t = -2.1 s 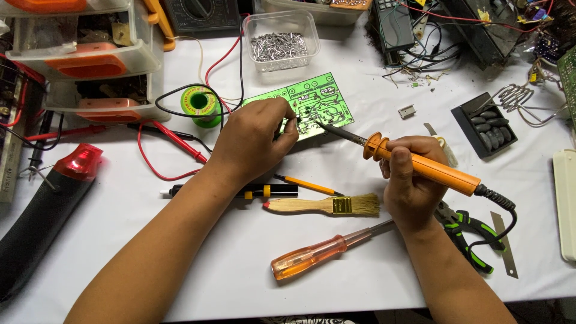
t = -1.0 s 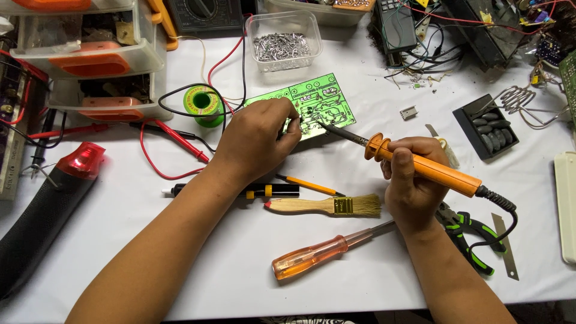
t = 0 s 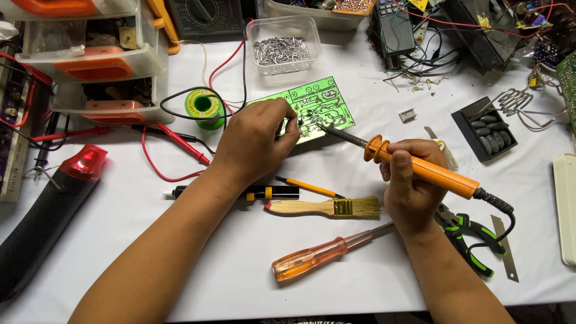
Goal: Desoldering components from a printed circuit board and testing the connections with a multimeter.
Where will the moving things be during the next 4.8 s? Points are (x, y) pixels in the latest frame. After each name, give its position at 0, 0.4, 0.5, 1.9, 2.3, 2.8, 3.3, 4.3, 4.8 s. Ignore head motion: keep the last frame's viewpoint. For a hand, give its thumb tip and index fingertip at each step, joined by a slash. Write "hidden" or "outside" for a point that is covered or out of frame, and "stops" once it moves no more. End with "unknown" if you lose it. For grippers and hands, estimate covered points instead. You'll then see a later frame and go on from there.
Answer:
orange soldering iron: (419, 167) (428, 167) (429, 167) (426, 167) (425, 167) (423, 167) (424, 167) (430, 169) outside
right hand: (408, 153)/(391, 150) (413, 152)/(398, 147) (414, 152)/(399, 147) (411, 151)/(394, 148) (410, 152)/(393, 147) (411, 151)/(394, 148) (410, 150)/(393, 146) (414, 154)/(398, 151) outside/(552, 150)

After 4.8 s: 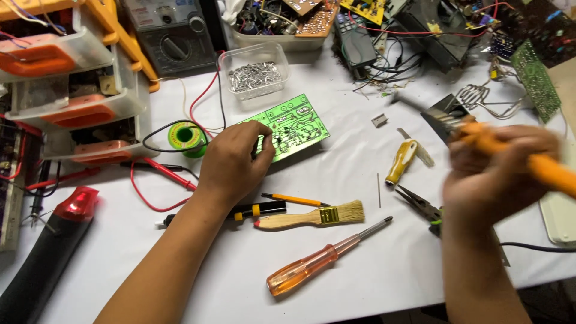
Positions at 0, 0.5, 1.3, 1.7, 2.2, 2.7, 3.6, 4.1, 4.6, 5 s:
orange soldering iron: hidden outside outside (559, 127) (541, 136) stops
green printed circuit board: (284, 131) (284, 131) (284, 131) (284, 131) (284, 131) (284, 131) (284, 131) (306, 145) (300, 149) (289, 157)
green solder spool: (188, 140) (188, 140) (188, 140) (188, 140) (188, 140) (178, 139) (171, 146) (166, 150) stops
left hand: (267, 138)/(266, 138) (266, 138)/(266, 138) (263, 138)/(264, 138) (238, 117)/(240, 116) (162, 142)/(155, 120) (178, 150)/(174, 127) (217, 138)/(214, 138) (193, 140)/(174, 112) (140, 155)/(127, 133) (136, 149)/(136, 138)
right hand: (529, 143)/(505, 139) outside outside/(565, 99) (549, 107)/(547, 104) (507, 175)/(511, 187) (365, 162)/(366, 149) (350, 144)/(347, 124) (363, 141)/(359, 136) (354, 138)/(351, 137) (242, 148)/(235, 141)

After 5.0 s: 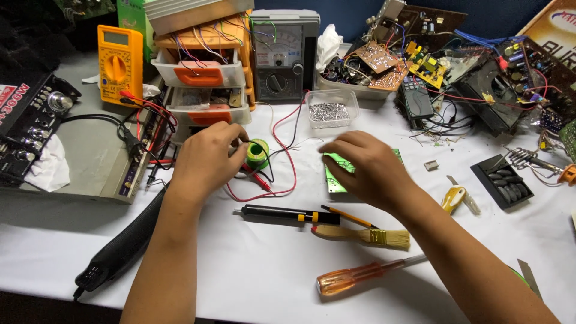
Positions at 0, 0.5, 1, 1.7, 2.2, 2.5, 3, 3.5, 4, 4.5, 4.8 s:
red multimeter probe: (259, 180) (259, 180) (246, 169) (357, 101) (497, 106) (489, 136) (431, 151) (408, 156) (410, 157) (421, 155) (419, 157)
black multimeter probe: hidden hidden hidden hidden (242, 173) (259, 172) (307, 147) (300, 132) (298, 142) stops
left hand: (244, 147)/(245, 139) (238, 148)/(256, 136) (232, 150)/(260, 136) (222, 174)/(238, 168) (232, 184)/(242, 158) (259, 175)/(267, 141) (305, 148)/(309, 144) (307, 137)/(302, 118) (306, 149)/(307, 141) stops
right hand: (327, 159)/(324, 152) (262, 173)/(260, 169) (261, 183)/(255, 188) (352, 118)/(354, 112) (473, 109)/(480, 116) (473, 135)/(475, 132) (431, 146)/(428, 142) (412, 152)/(407, 149) (413, 154)/(408, 149) (419, 153)/(415, 149) (417, 156)/(413, 153)

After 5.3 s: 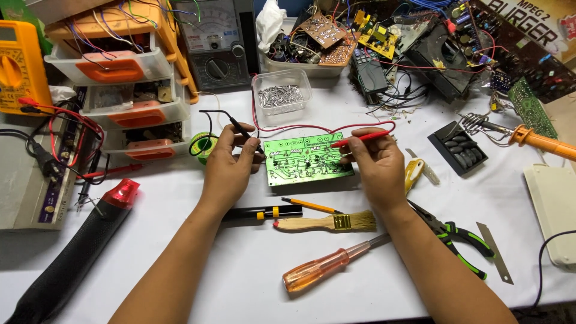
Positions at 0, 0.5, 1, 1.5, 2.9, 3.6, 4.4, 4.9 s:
red multimeter probe: (360, 139) (351, 147) (346, 150) stops
right hand: (353, 140)/(354, 135) (341, 149)/(343, 146) (336, 154)/(337, 149) stops

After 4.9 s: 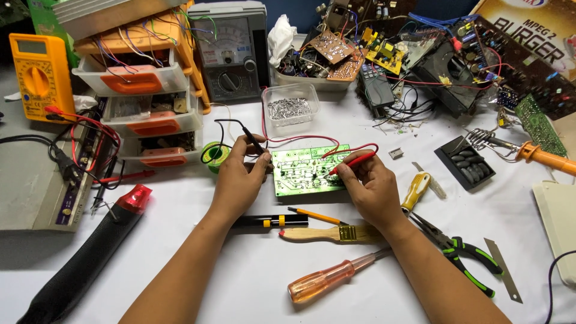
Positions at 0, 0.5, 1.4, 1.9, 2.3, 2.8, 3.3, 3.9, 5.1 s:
red multimeter probe: (353, 163) (353, 163) (357, 161) (368, 156) (364, 157) (365, 156) (366, 156) (365, 156) (373, 153)
right hand: (342, 167)/(346, 163) (343, 168)/(345, 162) (347, 164)/(350, 160) (357, 158)/(360, 155) (354, 160)/(357, 156) (356, 160)/(358, 157) (356, 159)/(359, 156) (354, 159)/(357, 156) (363, 155)/(365, 155)

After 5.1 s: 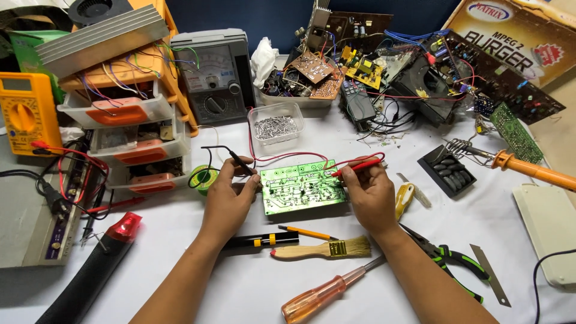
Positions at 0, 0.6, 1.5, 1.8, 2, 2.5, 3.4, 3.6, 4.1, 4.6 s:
right hand: (347, 170)/(350, 169) (342, 171)/(344, 167) (343, 172)/(345, 167) (343, 172)/(345, 167) (343, 172)/(346, 167) (344, 172)/(347, 167) (354, 169)/(357, 165) stops

